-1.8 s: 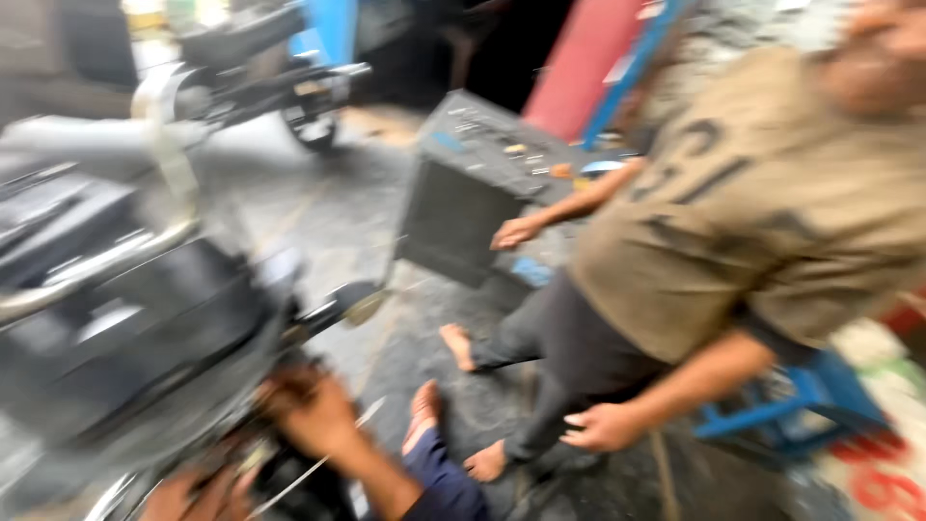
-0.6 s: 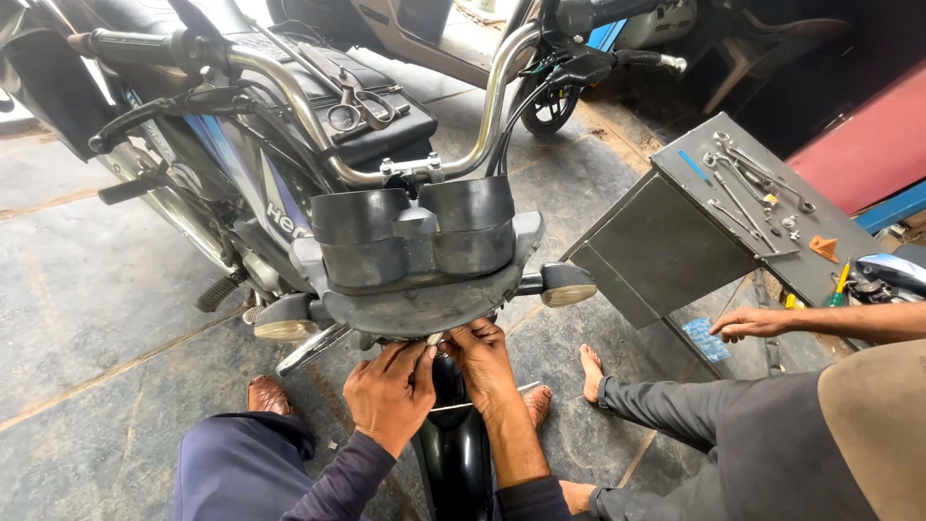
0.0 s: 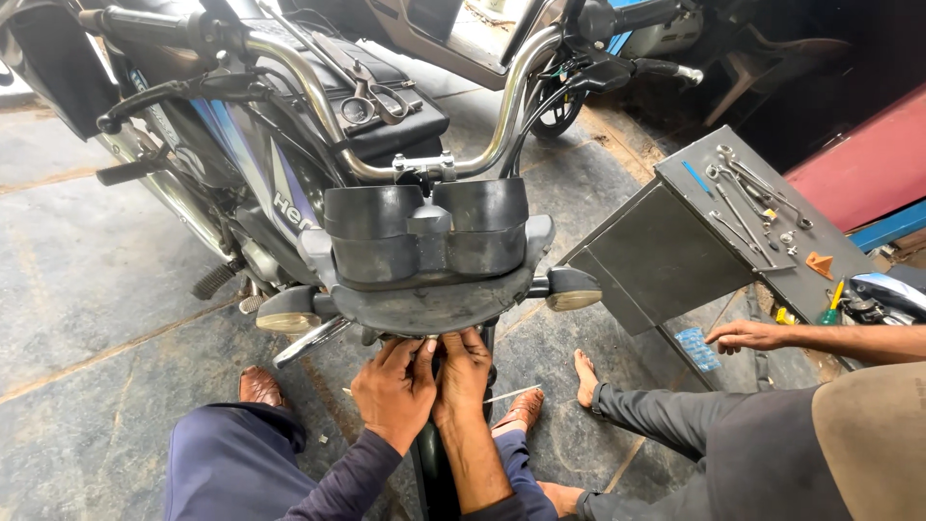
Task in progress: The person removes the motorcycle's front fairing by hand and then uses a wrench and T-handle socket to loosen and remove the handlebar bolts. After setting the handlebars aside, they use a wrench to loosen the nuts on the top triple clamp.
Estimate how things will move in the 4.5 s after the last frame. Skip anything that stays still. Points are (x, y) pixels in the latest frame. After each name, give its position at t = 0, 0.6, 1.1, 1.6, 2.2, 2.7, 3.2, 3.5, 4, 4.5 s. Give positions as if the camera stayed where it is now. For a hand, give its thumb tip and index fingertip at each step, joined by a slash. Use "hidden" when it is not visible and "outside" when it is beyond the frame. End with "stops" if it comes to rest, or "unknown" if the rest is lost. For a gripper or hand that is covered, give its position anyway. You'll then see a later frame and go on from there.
chrome motorcycle handlebar: (424, 166) (424, 166) (424, 166) (424, 166) (442, 185) (452, 189) (433, 193) (448, 183) (459, 159) (462, 167)
white wiring connector: (433, 337) (435, 341) (452, 333) hidden hidden hidden hidden hidden hidden hidden
ignition key with ring: hidden hidden hidden hidden (445, 223) (449, 212) (456, 182) stops
left hand: (432, 345)/(425, 344) (426, 342)/(422, 347) (376, 398)/(369, 383) (426, 156)/(431, 146) (418, 208)/(427, 188) (405, 205)/(411, 180) (224, 211)/(246, 181) (167, 238)/(178, 224) (231, 145)/(270, 125) (265, 142)/(299, 140)
right hand: (450, 323)/(444, 317) (450, 325)/(441, 331) (534, 414)/(534, 394) (667, 320)/(704, 272) (559, 122)/(570, 99) (588, 135)/(593, 106) (550, 145)/(558, 108) (552, 147)/(588, 105) (485, 284)/(512, 295) (271, 314)/(291, 324)

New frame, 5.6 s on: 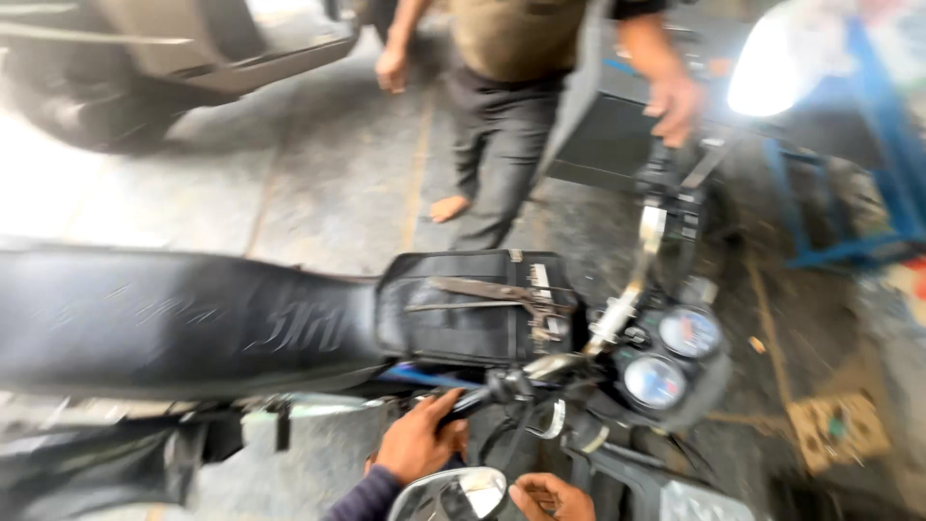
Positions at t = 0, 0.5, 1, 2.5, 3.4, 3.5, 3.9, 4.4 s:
chrome motorcycle handlebar: (613, 318) (615, 326) (609, 321) (620, 309) (612, 275) (619, 277) (624, 282) (634, 266)
left hand: (456, 427)/(454, 386) (472, 415)/(473, 382) (463, 417)/(461, 378) (461, 402)/(459, 366) (460, 395)/(450, 364) (454, 397)/(446, 364) (433, 390)/(438, 346) (450, 320)/(459, 293)

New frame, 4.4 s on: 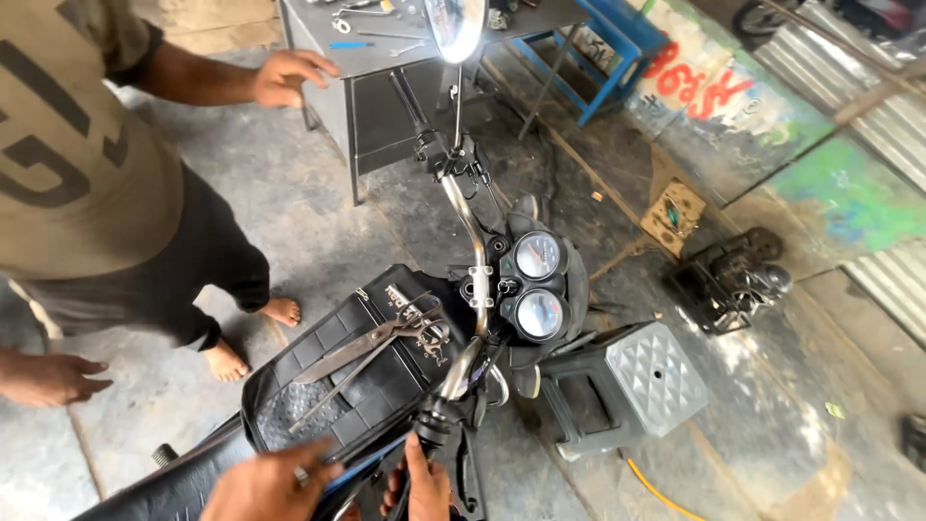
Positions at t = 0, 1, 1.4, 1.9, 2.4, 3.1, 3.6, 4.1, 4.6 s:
chrome motorcycle handlebar: (480, 287) (495, 298) (492, 308) (489, 299) (472, 295) (447, 290) (452, 283) (452, 283) (467, 288)
flat steel washer: hidden hidden hidden hidden hidden hidden (377, 303) (478, 330) (486, 320)
left hand: (341, 473)/(334, 431) (314, 283)/(328, 223) (317, 328)/(344, 268) (331, 340)/(348, 278) (331, 333)/(345, 280) (304, 372)/(306, 303) (290, 434)/(292, 415) (271, 362)/(269, 310) (290, 362)/(309, 301)
right hand: (411, 436)/(403, 460) (608, 444)/(633, 470) (627, 461)/(658, 462) (517, 343)/(534, 327) (530, 311)/(537, 308) (455, 345)/(470, 333) (390, 318)/(384, 312) (476, 331)/(476, 329) (482, 316)/(491, 319)

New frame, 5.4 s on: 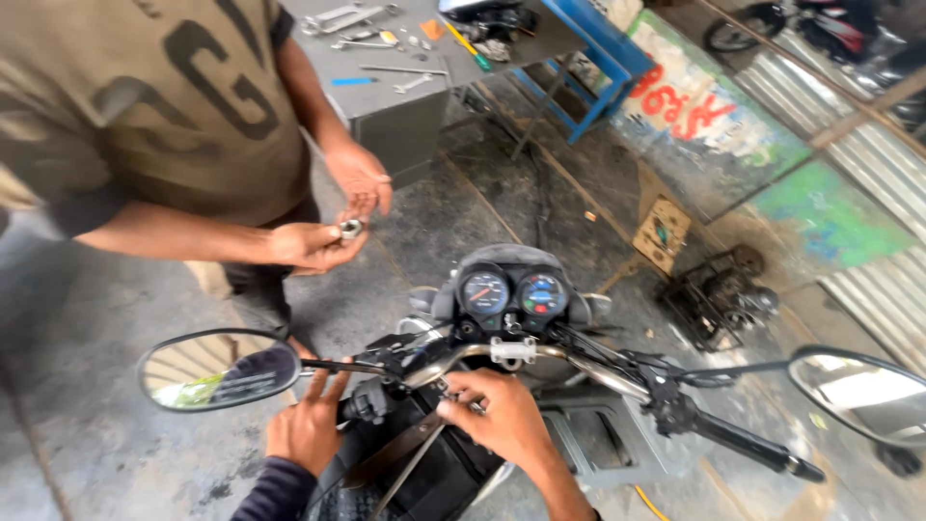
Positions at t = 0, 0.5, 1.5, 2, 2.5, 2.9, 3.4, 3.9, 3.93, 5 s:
large chrome hex nut: (350, 229) (350, 229) (519, 367) (527, 371) (526, 370) (520, 370) hidden hidden hidden (519, 359)
left hand: (324, 426)/(345, 355) (331, 464)/(330, 402) (339, 429)/(340, 361) (336, 430)/(340, 371) (333, 439)/(342, 368) (327, 440)/(339, 367) (326, 434)/(330, 390) (340, 435)/(347, 371) (339, 437)/(347, 370) (334, 414)/(346, 351)
right hand: (453, 398)/(460, 373) (397, 344)/(415, 309) (522, 377)/(524, 370) (514, 373)/(526, 373) (512, 372)/(527, 374) (510, 375)/(525, 364) (506, 371)/(518, 360) (510, 373)/(527, 370) (511, 373)/(529, 372) (507, 363)/(528, 367)

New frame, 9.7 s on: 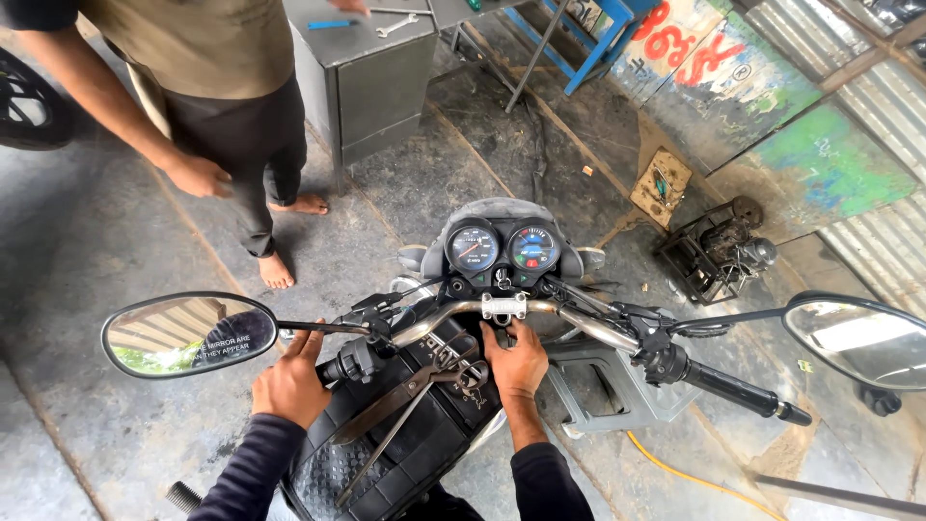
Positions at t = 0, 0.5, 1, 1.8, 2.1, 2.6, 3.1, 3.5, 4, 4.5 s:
large chrome hex nut: (503, 320) (502, 321) (502, 321) (504, 322) (502, 324) (517, 341) (507, 332) stops
right hand: (491, 325)/(510, 319) (493, 327)/(510, 324) (490, 326)/(508, 325) (497, 328)/(512, 320) (495, 331)/(509, 322) (523, 342)/(515, 344) (523, 326)/(509, 338) (509, 322)/(498, 335) (501, 324)/(508, 326) (497, 330)/(514, 322)

